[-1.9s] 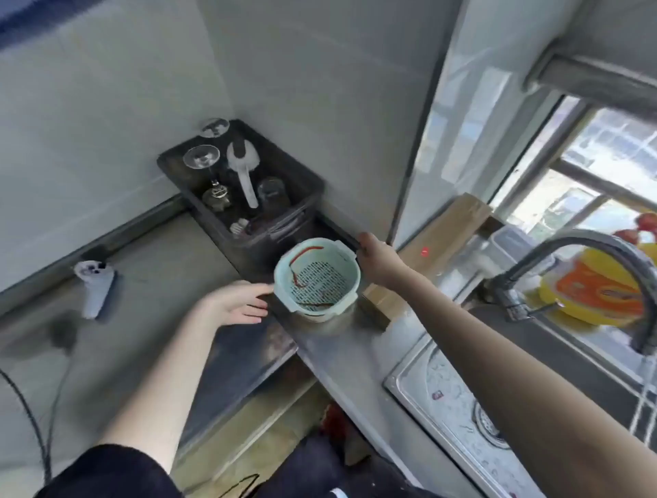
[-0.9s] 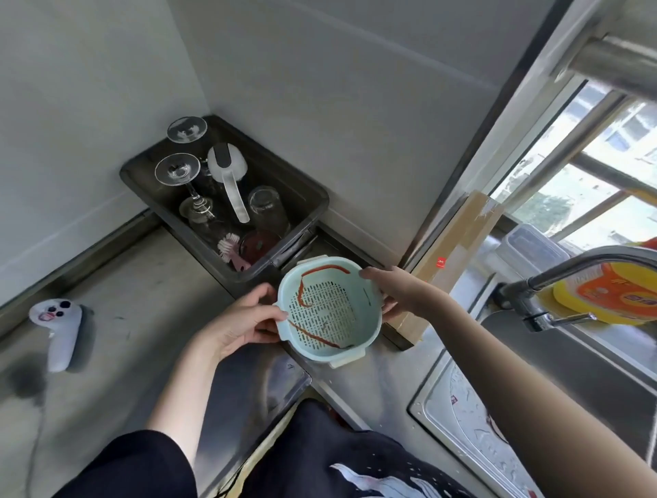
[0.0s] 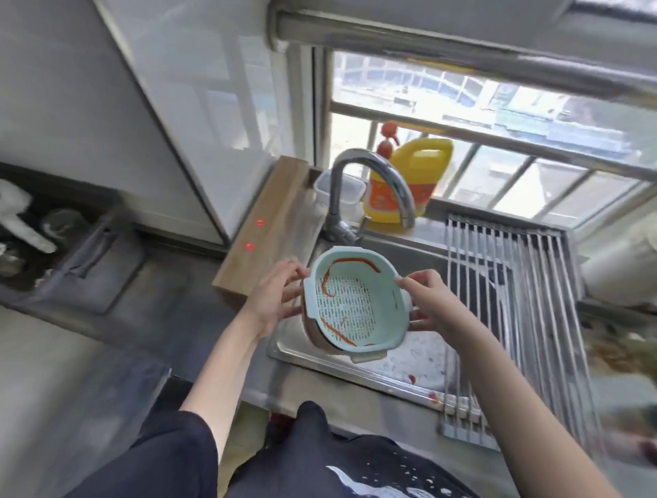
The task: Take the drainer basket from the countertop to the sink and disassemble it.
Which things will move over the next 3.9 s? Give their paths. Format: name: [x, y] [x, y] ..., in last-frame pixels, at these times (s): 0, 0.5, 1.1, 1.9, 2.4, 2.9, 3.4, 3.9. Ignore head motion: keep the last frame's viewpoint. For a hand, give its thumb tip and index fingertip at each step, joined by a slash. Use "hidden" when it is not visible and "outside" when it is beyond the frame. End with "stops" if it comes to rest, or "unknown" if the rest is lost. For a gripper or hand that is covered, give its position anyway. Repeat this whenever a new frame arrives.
mint green strainer basket: [357, 301] [381, 310] [374, 310] [389, 284] [412, 273] [429, 304] [434, 310] [436, 309]
cream strainer basket: [366, 356] [384, 366] [387, 355] [348, 318] [346, 293] [352, 302] [359, 300] [362, 309]
transparent plastic basin: [316, 334] [348, 342] [340, 323] [332, 319] [330, 311] [334, 313] [342, 313] [346, 315]
left hand: [301, 263]/[307, 274] [343, 281]/[353, 276] [344, 276]/[352, 273] [337, 274]/[340, 272] [317, 270]/[316, 265] [334, 280]/[333, 267] [340, 277]/[337, 267] [342, 276]/[340, 269]
right hand: [393, 276]/[403, 281] [418, 295]/[425, 300] [403, 304]/[413, 300] [423, 285]/[427, 276] [419, 306]/[417, 304] [431, 296]/[403, 322] [419, 336]/[422, 344] [386, 322]/[390, 324]

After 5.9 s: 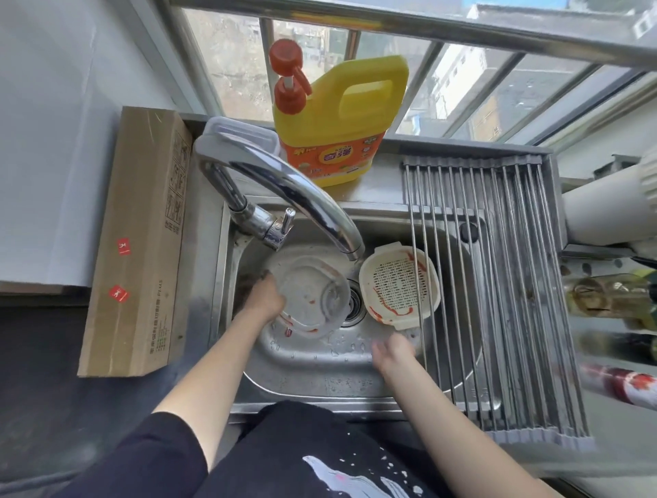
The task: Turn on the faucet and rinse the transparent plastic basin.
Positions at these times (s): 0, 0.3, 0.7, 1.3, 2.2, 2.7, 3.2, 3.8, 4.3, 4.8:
transparent plastic basin: [308, 297] [317, 296] [331, 299] [359, 242] [349, 208] [318, 294] [329, 317] [327, 306] [332, 306] [373, 283]
chrome faucet lever: [286, 221] [286, 221] [286, 221] [286, 221] [286, 221] [286, 221] [287, 222] [297, 236] [297, 241] [298, 233]
left hand: [280, 297]/[271, 281] [285, 288]/[277, 282] [287, 312]/[283, 305] [288, 238]/[291, 246] [285, 228]/[275, 234] [266, 322]/[256, 323] [279, 338]/[270, 342] [280, 329]/[268, 332] [288, 327]/[280, 334] [328, 316]/[320, 313]
right hand: [393, 340]/[388, 347] [376, 327]/[375, 323] [322, 189]/[307, 175] outside/[304, 22] outside/[307, 26] [274, 192]/[294, 207] [276, 209]/[311, 224] [303, 226]/[325, 241] [302, 230]/[334, 246] [358, 296]/[350, 253]

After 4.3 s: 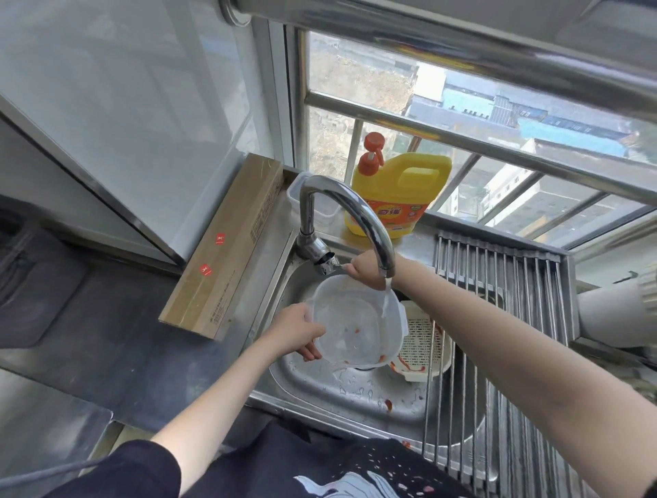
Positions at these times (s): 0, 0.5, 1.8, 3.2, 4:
transparent plastic basin: [357, 321] [394, 315] [384, 320] [387, 342] [393, 295]
left hand: [317, 330]/[311, 331] [350, 334]/[345, 329] [343, 327]/[337, 325] [350, 338]/[344, 344] [357, 310]/[352, 313]
right hand: [346, 261]/[368, 280] [378, 327]/[379, 290] [371, 347]/[347, 313] [387, 335]/[365, 318] [394, 339]/[378, 327]

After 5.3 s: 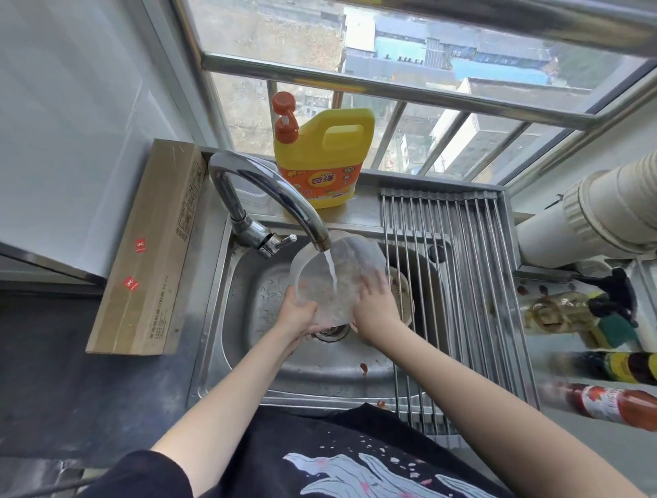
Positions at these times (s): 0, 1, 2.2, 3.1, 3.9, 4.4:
transparent plastic basin: [338, 279] [335, 284] [362, 294] [340, 286] [321, 272] [327, 273]
left hand: [312, 310]/[310, 288] [317, 325]/[316, 314] [322, 331]/[325, 336] [299, 268]/[294, 285] [297, 302]/[292, 282] [302, 310]/[297, 284]
right hand: [357, 321]/[356, 295] [360, 318]/[353, 280] [301, 251]/[304, 258] [332, 336]/[323, 322] [335, 310]/[336, 310] [327, 315]/[312, 310]

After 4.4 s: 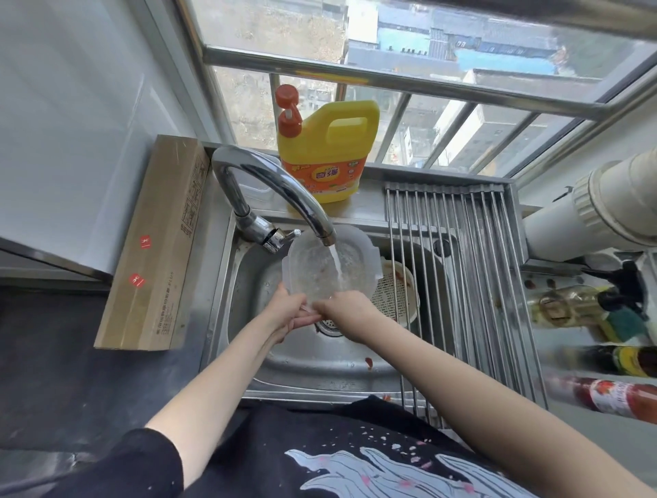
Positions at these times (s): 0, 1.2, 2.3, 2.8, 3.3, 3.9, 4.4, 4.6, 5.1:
transparent plastic basin: [332, 268] [329, 299] [336, 290] [338, 292] [320, 277] [322, 270] [337, 290] [352, 285] [354, 304]
left hand: [307, 305]/[302, 280] [288, 318]/[291, 315] [297, 314]/[299, 306] [294, 321]/[300, 312] [290, 302]/[291, 295] [294, 307]/[297, 300] [295, 302]/[295, 274] [312, 311]/[299, 277] [307, 328]/[316, 315]
right hand: [332, 310]/[317, 305] [338, 281]/[307, 273] [332, 289]/[328, 260] [334, 303]/[317, 303] [345, 302]/[349, 290] [326, 311]/[340, 310] [374, 290]/[374, 302] [388, 288]/[390, 274] [387, 320]/[400, 288]

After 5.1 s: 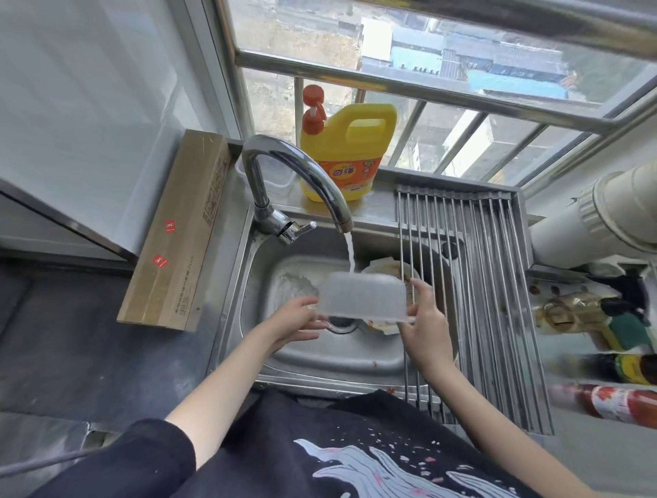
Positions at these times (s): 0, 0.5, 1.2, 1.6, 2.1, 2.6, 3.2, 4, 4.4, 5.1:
transparent plastic basin: [363, 297] [331, 283] [340, 264] [358, 250] [369, 232] [350, 259] [359, 270] [332, 307] [337, 291] [343, 276]
left hand: [317, 318]/[325, 307] [292, 293]/[294, 293] [304, 258]/[306, 259] [317, 250]/[313, 256] [346, 266]/[355, 265] [326, 273]/[324, 275] [327, 295]/[327, 298] [284, 259]/[297, 289] [301, 267]/[322, 272] [307, 238]/[324, 254]
right hand: [394, 313]/[408, 283] [375, 270]/[383, 263] [358, 292]/[345, 262] [372, 295]/[366, 294] [364, 281]/[360, 268] [407, 305]/[404, 308] [386, 312]/[361, 298] [377, 288]/[360, 288] [365, 298]/[357, 289] [339, 261]/[370, 228]

